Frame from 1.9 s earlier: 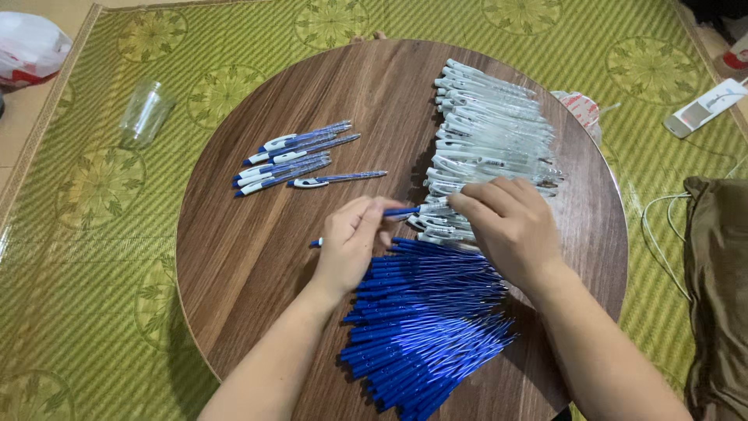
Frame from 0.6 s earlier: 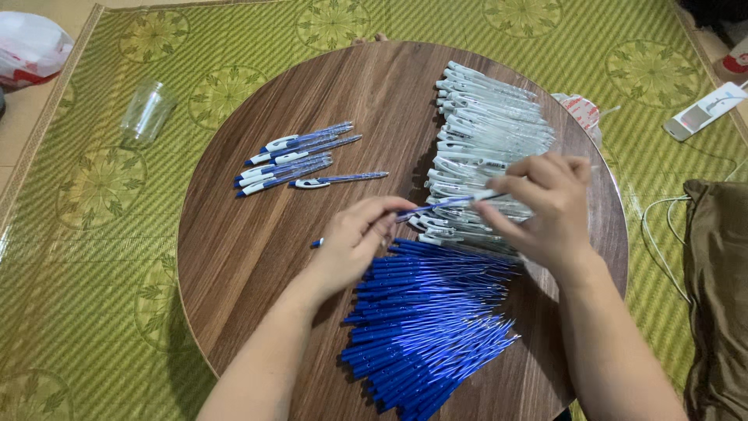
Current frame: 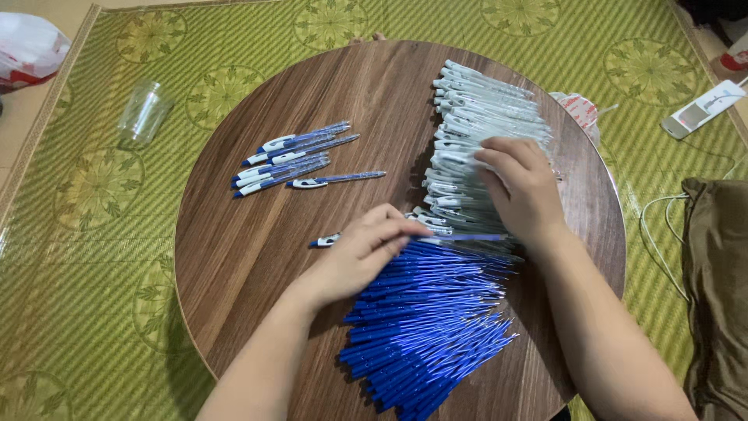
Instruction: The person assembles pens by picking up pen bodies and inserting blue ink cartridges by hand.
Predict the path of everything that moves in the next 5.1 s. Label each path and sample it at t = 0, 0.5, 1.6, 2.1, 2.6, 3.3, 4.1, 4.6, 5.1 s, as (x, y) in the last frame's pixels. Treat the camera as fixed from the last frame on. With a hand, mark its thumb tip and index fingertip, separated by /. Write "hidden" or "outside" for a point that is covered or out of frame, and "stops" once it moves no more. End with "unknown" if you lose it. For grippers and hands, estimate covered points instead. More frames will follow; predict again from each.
clear pen body with white clip: (334, 239) (366, 228) (429, 222) (443, 210) (472, 207) (533, 143) (497, 160) hidden hidden
blue ink cartridge: hidden hidden hidden (407, 217) (422, 226) (388, 176) hidden hidden hidden
clear pen body with white clip: (337, 179) (337, 179) (337, 179) (337, 179) (337, 179) (337, 179) (341, 178) (393, 203) (427, 225)
left hand: (406, 236)/(428, 230) (360, 238)/(362, 217) (398, 214)/(412, 203) (393, 203)/(406, 201) (418, 227)/(436, 213) (361, 211)/(380, 182) (355, 197)/(351, 183) (394, 215)/(388, 200) (380, 209)/(420, 208)
right hand: (480, 168)/(474, 156) (488, 171)/(483, 162) (445, 226)/(438, 212) (450, 209)/(443, 203) (447, 221)/(462, 203) (529, 155)/(529, 123) (493, 164)/(488, 150) (429, 211)/(425, 190) (445, 219)/(435, 208)

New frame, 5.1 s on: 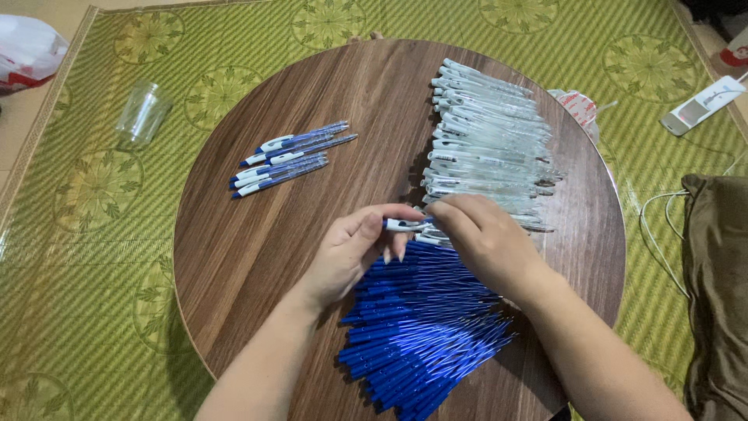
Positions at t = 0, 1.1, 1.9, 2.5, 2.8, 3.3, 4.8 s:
clear pen body with white clip: (423, 226) (441, 212) (530, 180) (525, 188) (525, 189) (525, 187) (532, 160)
blue ink cartridge: hidden (390, 234) (424, 203) (417, 220) (419, 219) (419, 218) (397, 184)
left hand: (375, 211)/(416, 209) (415, 228)/(417, 198) (394, 214)/(399, 197) (407, 229)/(409, 208) (406, 227)/(408, 205) (410, 229)/(414, 207) (373, 207)/(384, 183)
right hand: (441, 219)/(431, 209) (438, 210)/(430, 205) (484, 191)/(497, 183) (470, 201)/(488, 194) (472, 201)/(488, 193) (472, 199)/(487, 194) (529, 160)/(533, 142)

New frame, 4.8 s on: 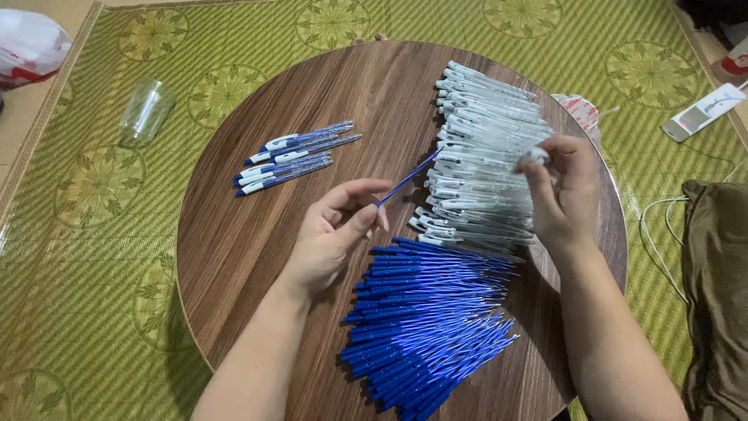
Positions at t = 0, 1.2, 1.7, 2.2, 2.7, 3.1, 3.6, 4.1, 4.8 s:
clear pen body with white clip: (284, 178) (308, 192) (426, 215) (436, 215) (454, 206) (458, 218) (522, 184) (511, 154) hidden
blue ink cartridge: hidden hidden hidden hidden (399, 208) (406, 234) (422, 203) (380, 173) (443, 302)
left hand: (377, 206)/(387, 182) (306, 195)/(297, 196) (388, 201)/(402, 206) (398, 207)/(411, 202) (377, 193)/(386, 221) (424, 230)/(435, 211) (389, 207)/(399, 203) (364, 205)/(374, 183) (430, 306)/(428, 283)
right hand: (531, 161)/(535, 145) (494, 161)/(489, 135) (443, 214)/(433, 210) (441, 212)/(435, 207) (465, 197)/(467, 208) (431, 232)/(436, 208) (480, 197)/(498, 186) (509, 158)/(510, 147) (493, 145)/(474, 124)

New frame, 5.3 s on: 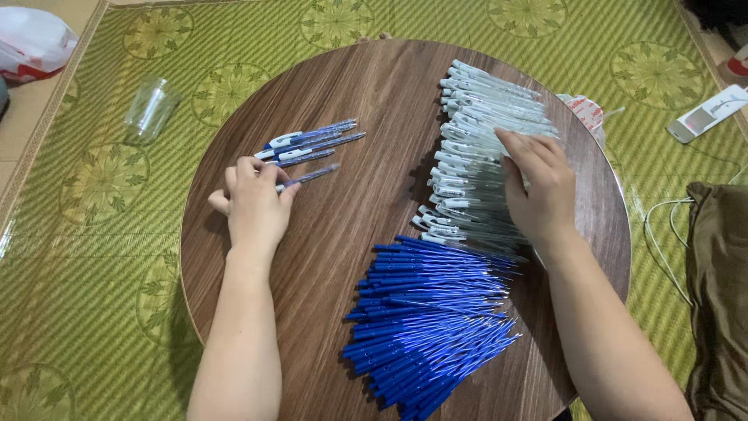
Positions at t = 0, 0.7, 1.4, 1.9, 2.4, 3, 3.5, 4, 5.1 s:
clear pen body with white clip: (294, 181) (431, 207) (455, 204) (483, 208) (506, 197) (500, 186) (472, 212) (473, 214) hidden
blue ink cartridge: hidden hidden (399, 209) (422, 228) (424, 217) (357, 156) (394, 192) (442, 250) hidden
clear pen body with white clip: (294, 160) (294, 160) (294, 160) (294, 160) (294, 160) (294, 160) (294, 160) (294, 160) (437, 217)
left hand: (296, 192)/(283, 185) (380, 200)/(410, 200) (376, 194)/(399, 205) (423, 228)/(440, 215) (411, 219)/(422, 204) (334, 181)/(344, 163) (367, 203)/(383, 192) (401, 252)/(400, 225) (393, 208)/(423, 210)
right hand: (509, 155)/(498, 133) (454, 204)/(441, 194) (481, 192)/(460, 190) (442, 229)/(471, 201) (462, 211)/(497, 202) (486, 194)/(491, 179) (459, 229)/(464, 216) (465, 222)/(466, 209) (457, 216)/(442, 206)

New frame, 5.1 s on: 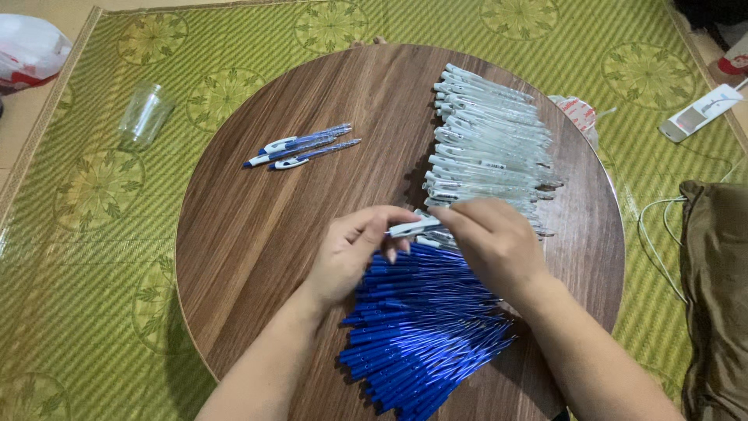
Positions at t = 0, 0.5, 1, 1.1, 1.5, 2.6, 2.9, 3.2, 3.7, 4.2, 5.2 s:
clear pen body with white clip: (428, 223) (435, 223) (450, 213) (458, 217) (490, 204) (491, 184) (493, 178) (510, 176) (472, 195) (470, 209) hidden
blue ink cartridge: hidden (394, 222) (392, 235) (397, 238) (420, 221) (439, 260) (431, 289) (430, 297) stops
clear pen body with white clip: (314, 153) (314, 153) (314, 153) (314, 153) (314, 153) (314, 153) (314, 153) (314, 153) (314, 153) (322, 168) (433, 230)
clear pen body with white clip: (290, 152) (290, 152) (290, 152) (290, 152) (290, 152) (290, 152) (290, 152) (290, 152) (290, 152) (312, 164) (308, 212)
clear pen body with white clip: (305, 138) (305, 138) (305, 138) (305, 138) (305, 138) (305, 138) (305, 138) (305, 138) (305, 138) (317, 152) (330, 181)
clear pen body with white clip: (325, 136) (325, 136) (325, 136) (325, 136) (325, 136) (325, 136) (325, 136) (325, 136) (325, 136) (320, 157) (322, 193)
left hand: (385, 214)/(415, 215) (388, 211)/(394, 240) (419, 232)/(424, 211) (419, 234)/(432, 218) (410, 226)/(423, 218) (408, 251)/(418, 250) (410, 278)/(412, 274) (413, 303)/(416, 279) (295, 176)/(284, 143) (307, 183)/(300, 165) (400, 228)/(419, 219)
right hand: (450, 220)/(435, 211) (449, 217)/(440, 212) (433, 229)/(439, 205) (433, 230)/(448, 210) (456, 216)/(479, 200) (483, 187)/(484, 176) (483, 180)/(491, 168) (502, 173)/(510, 160) (470, 202)/(466, 192) (462, 218)/(458, 199) (438, 226)/(425, 211)

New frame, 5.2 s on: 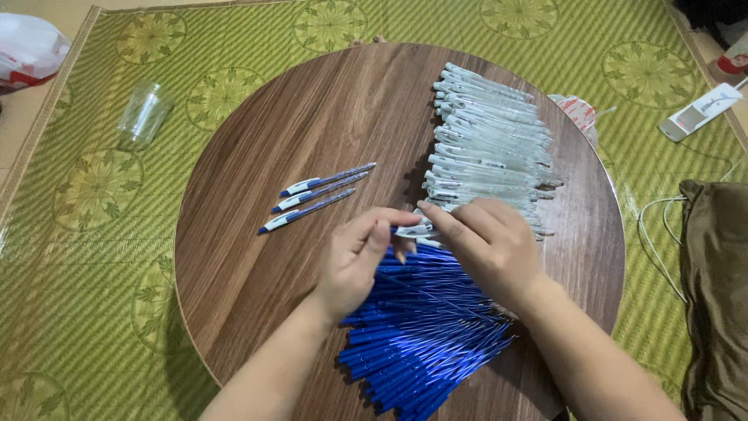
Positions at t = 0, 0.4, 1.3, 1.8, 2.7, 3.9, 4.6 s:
clear pen body with white clip: (430, 230) (434, 219) (493, 206) (512, 190) (467, 205) hidden hidden
blue ink cartridge: hidden (394, 221) (420, 224) (421, 212) hidden hidden hidden
clear pen body with white clip: (307, 210) (307, 210) (307, 210) (307, 210) (312, 209) (434, 220) (445, 213)
left hand: (397, 228)/(416, 219) (378, 208)/(391, 236) (408, 224)/(418, 222) (393, 219)/(407, 213) (327, 225)/(313, 206) (393, 215)/(415, 206) (378, 203)/(376, 242)
right hand: (435, 226)/(423, 211) (450, 217)/(435, 210) (452, 218)/(475, 203) (474, 201)/(488, 189) (462, 206)/(460, 196) (449, 215)/(436, 208) (462, 201)/(449, 200)

